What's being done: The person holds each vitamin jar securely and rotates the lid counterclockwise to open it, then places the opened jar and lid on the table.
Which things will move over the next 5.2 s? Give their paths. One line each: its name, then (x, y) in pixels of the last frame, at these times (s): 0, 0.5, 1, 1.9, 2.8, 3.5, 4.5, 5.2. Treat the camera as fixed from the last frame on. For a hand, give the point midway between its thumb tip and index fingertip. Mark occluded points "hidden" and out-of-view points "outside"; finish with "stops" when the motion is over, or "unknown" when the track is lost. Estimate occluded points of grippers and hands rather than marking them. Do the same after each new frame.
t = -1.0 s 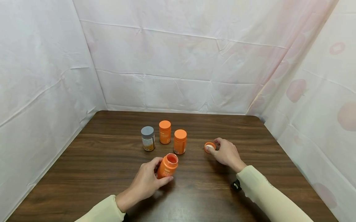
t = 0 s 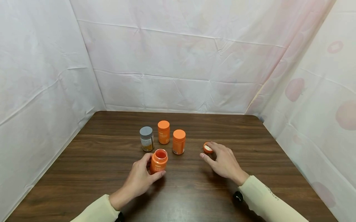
open orange vitamin jar: (159, 162) (154, 160) (149, 157) (140, 153) (131, 147) (123, 146) (120, 147) (119, 147)
left hand: (160, 166) (155, 164) (149, 161) (140, 156) (130, 151) (121, 148) (119, 148) (121, 137)
right hand: (203, 150) (201, 155) (200, 159) (195, 168) (195, 173) (195, 175) unknown

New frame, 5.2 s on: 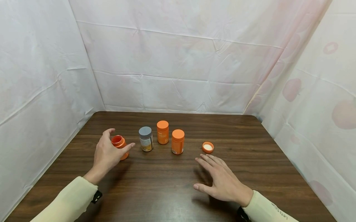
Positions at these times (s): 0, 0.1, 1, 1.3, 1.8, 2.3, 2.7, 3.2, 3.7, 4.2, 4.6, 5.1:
gray-lidded vitamin jar: (146, 139) (146, 139) (146, 139) (146, 139) (146, 139) (146, 138) (146, 139) (147, 141) (149, 144) (154, 148) (157, 151) (162, 155)
left hand: (120, 137) (123, 135) (141, 138) (142, 139) (144, 137) (143, 138) (144, 138) (146, 140) (148, 143) (154, 148) (158, 151) (163, 156)

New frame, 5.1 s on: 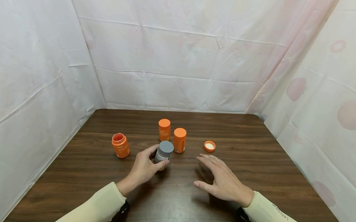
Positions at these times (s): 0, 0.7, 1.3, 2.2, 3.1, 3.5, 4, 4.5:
gray-lidded vitamin jar: (164, 154) (170, 160) (175, 164) (182, 169) (186, 173) stops
left hand: (165, 155) (172, 162) (177, 167) (184, 174) (188, 182) stops

